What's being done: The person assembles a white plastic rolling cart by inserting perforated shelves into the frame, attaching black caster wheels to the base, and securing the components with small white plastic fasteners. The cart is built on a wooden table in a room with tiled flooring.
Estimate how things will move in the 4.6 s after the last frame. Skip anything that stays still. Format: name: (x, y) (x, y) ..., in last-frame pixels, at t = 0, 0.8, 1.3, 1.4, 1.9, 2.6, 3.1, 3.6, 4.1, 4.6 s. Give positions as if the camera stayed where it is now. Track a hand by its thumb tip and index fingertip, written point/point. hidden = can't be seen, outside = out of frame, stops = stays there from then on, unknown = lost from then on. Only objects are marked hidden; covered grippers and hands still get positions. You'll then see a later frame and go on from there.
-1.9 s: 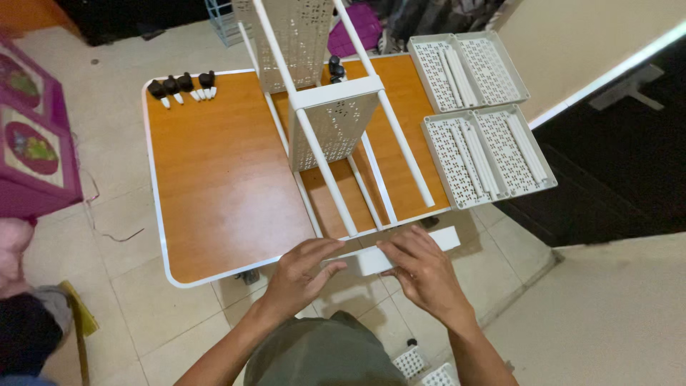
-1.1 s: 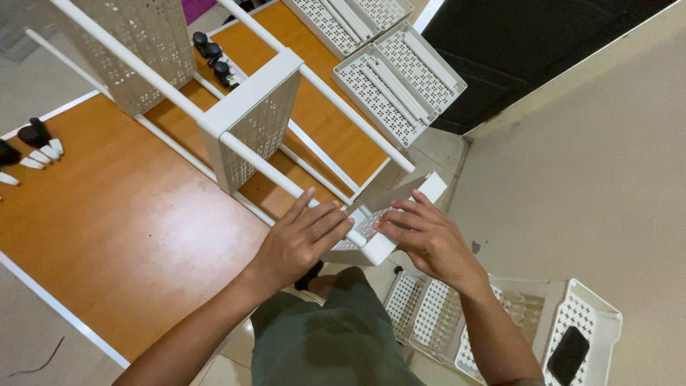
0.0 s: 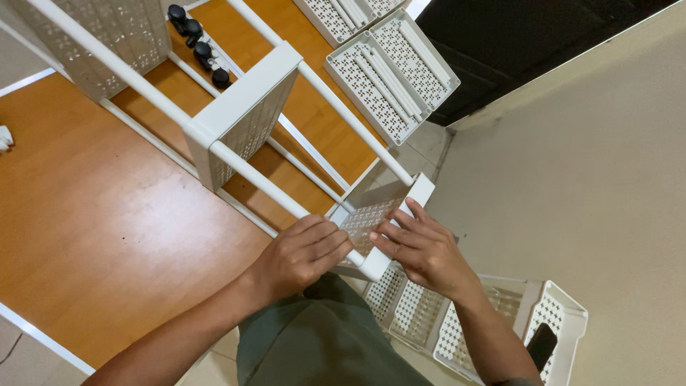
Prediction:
white perforated shelf tray: (377, 223) (372, 229) (369, 237) (372, 236) (371, 237) (372, 237) (372, 229) (371, 229) (367, 235) (364, 232)
white plastic cart frame with shelves: (242, 120) (246, 126) (244, 122) (245, 119) (242, 118) (247, 110) (247, 98) (242, 96) (234, 108) (235, 129)
left hand: (333, 258)/(347, 241) (310, 238)/(313, 229) (374, 199)/(396, 185) (379, 195)/(402, 182) (392, 180)/(411, 167) (396, 174)/(412, 156) (401, 162)/(410, 150) (398, 163)/(408, 151) (379, 181)/(396, 163) (313, 270)/(316, 241)
right hand: (396, 248)/(369, 233) (390, 256)/(372, 232) (405, 238)/(402, 212) (410, 234)/(409, 205) (423, 216)/(413, 197) (428, 210)/(418, 182) (423, 198)/(418, 179) (420, 196)/(417, 179) (423, 203)/(410, 183) (412, 202)/(400, 181)

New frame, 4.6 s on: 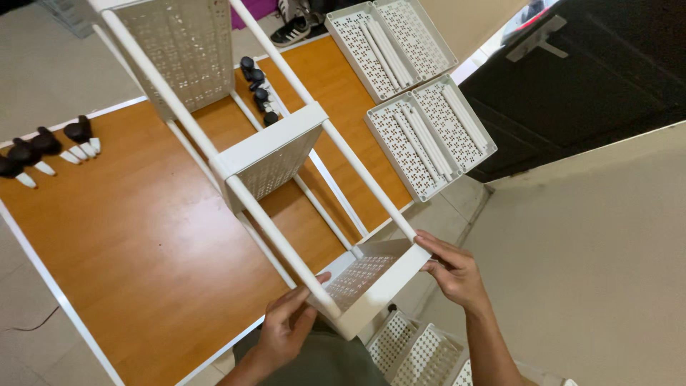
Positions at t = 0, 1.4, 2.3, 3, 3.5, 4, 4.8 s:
white perforated shelf tray: (370, 282) (345, 301) (343, 302) (356, 320) (334, 317) (324, 300) (315, 305)
white plastic cart frame with shelves: (270, 159) (245, 175) (251, 172) (258, 190) (240, 196) (229, 195) (227, 200)
left hand: (311, 308)/(320, 279) (260, 274)/(245, 242) (219, 200)/(184, 175) (236, 199)/(223, 170) (255, 184)/(255, 159) (257, 186)/(255, 159) (257, 189)/(257, 164)
right hand: (426, 263)/(418, 238) (345, 190)/(347, 156) (231, 181)/(223, 161) (281, 171)/(260, 137) (298, 170)/(286, 142) (285, 170)/(277, 148) (280, 185)/(271, 162)

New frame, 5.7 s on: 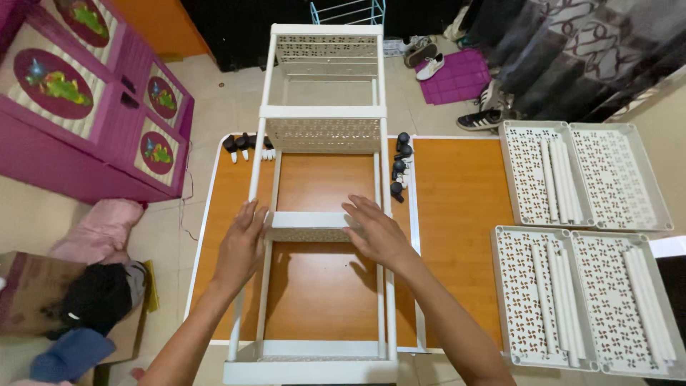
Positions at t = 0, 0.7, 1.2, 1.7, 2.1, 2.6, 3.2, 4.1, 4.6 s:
white perforated shelf tray: (311, 365) (303, 361) (294, 361) (324, 362) (328, 354) (304, 353) (298, 358) (305, 346) (320, 351)
white plastic cart frame with shelves: (319, 225) (319, 224) (317, 220) (330, 211) (323, 199) (321, 197) (327, 203) (311, 202) (333, 193)
left hand: (265, 228)/(264, 209) (268, 233)/(262, 205) (265, 229)/(268, 204) (282, 213)/(283, 189) (300, 198)/(302, 176) (306, 197)/(315, 179) (318, 200)/(331, 176) outside/(340, 335) (352, 385)/(359, 340)
right hand: (346, 231)/(344, 204) (284, 230)/(276, 203) (296, 221)/(286, 208) (328, 211)/(321, 183) (349, 202)/(343, 173) (355, 204)/(357, 177) (359, 207)/(364, 182) (347, 274)/(350, 258) (367, 301)/(354, 306)

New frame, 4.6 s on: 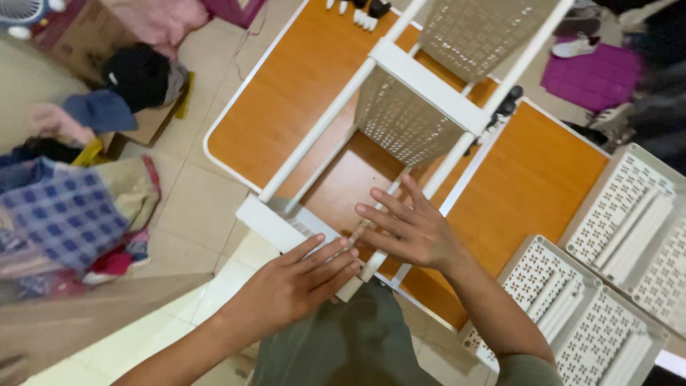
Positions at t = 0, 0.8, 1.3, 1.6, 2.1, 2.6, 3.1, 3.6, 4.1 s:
white perforated shelf tray: (300, 244) (302, 246) (308, 243) (308, 243) (309, 243) (308, 247) (297, 254) (291, 258) (290, 258)
left hand: (321, 292)/(354, 261) (330, 294)/(355, 266) (337, 292)/(363, 263) (333, 290)/(363, 262) (344, 289)/(364, 261) (335, 289)/(358, 260) (253, 242)/(250, 209) (247, 239)/(248, 209) (247, 244)/(246, 208)
right hand: (375, 232)/(363, 229) (378, 246)/(361, 240) (360, 224)/(368, 194) (362, 223)/(378, 212) (365, 221)/(387, 220) (396, 250)/(375, 222) (327, 167)/(284, 122) (304, 160)/(313, 141) (298, 163)/(314, 145)

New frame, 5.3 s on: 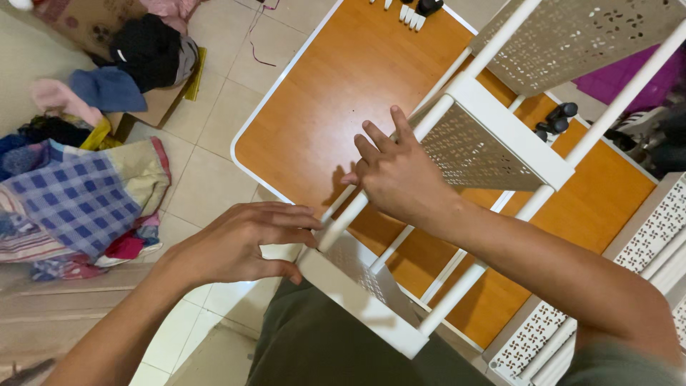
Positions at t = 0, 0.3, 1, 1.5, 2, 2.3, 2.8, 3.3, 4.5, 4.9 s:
white perforated shelf tray: (359, 292) (363, 291) (363, 292) (363, 295) (360, 301) (367, 301) (366, 284) (369, 284) (372, 304) (357, 305)
white plastic cart frame with shelves: (491, 142) (492, 143) (492, 141) (489, 141) (488, 142) (491, 144) (475, 132) (476, 131) (473, 153) (463, 151)
left hand: (298, 285)/(316, 244) (300, 283)/(310, 247) (305, 276)/(312, 243) (296, 273)/(307, 252) (296, 271)/(309, 251) (305, 284)/(319, 260) (376, 318)/(401, 291) (376, 306)/(403, 288) (353, 302)/(392, 275) (333, 294)/(378, 275)
right hand: (348, 180)/(364, 165) (346, 179)/(367, 167) (343, 175)/(366, 164) (339, 177)/(370, 172) (340, 174)/(373, 180) (354, 180)/(370, 174) (469, 140)/(520, 92) (472, 130)/(504, 119) (465, 151)/(509, 100) (470, 159)/(513, 118)

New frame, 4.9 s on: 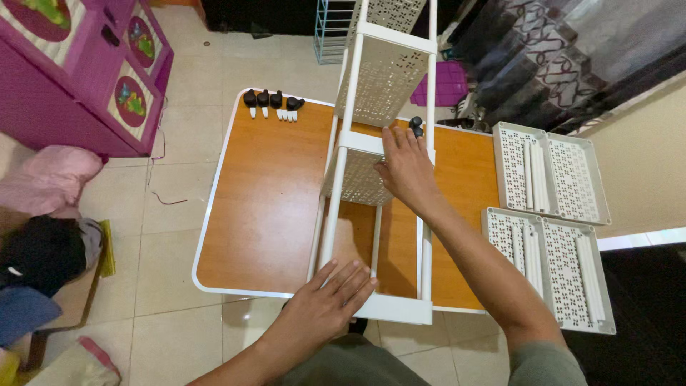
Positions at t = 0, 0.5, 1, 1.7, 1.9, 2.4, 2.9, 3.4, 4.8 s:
white perforated shelf tray: (370, 306) (378, 299) (377, 299) (374, 291) (371, 291) (375, 290) (363, 285) stops
white plastic cart frame with shelves: (373, 166) (376, 165) (376, 158) (380, 156) (378, 156) (389, 152) (374, 156) stops
left hand: (349, 316)/(371, 277) (356, 306)/(372, 276) (352, 301)/(373, 275) (352, 294)/(378, 263) (357, 297)/(376, 263) (357, 306)/(368, 254) (327, 298)/(349, 257) (323, 322)/(345, 257) (241, 133)/(245, 121)
right hand: (381, 168)/(388, 130) (385, 159)/(389, 139) (386, 153)/(391, 135) (384, 151)/(387, 132) (383, 152)/(386, 119) (381, 219)/(393, 171) (363, 302)/(379, 248) (325, 325)/(364, 258) (240, 128)/(255, 114)

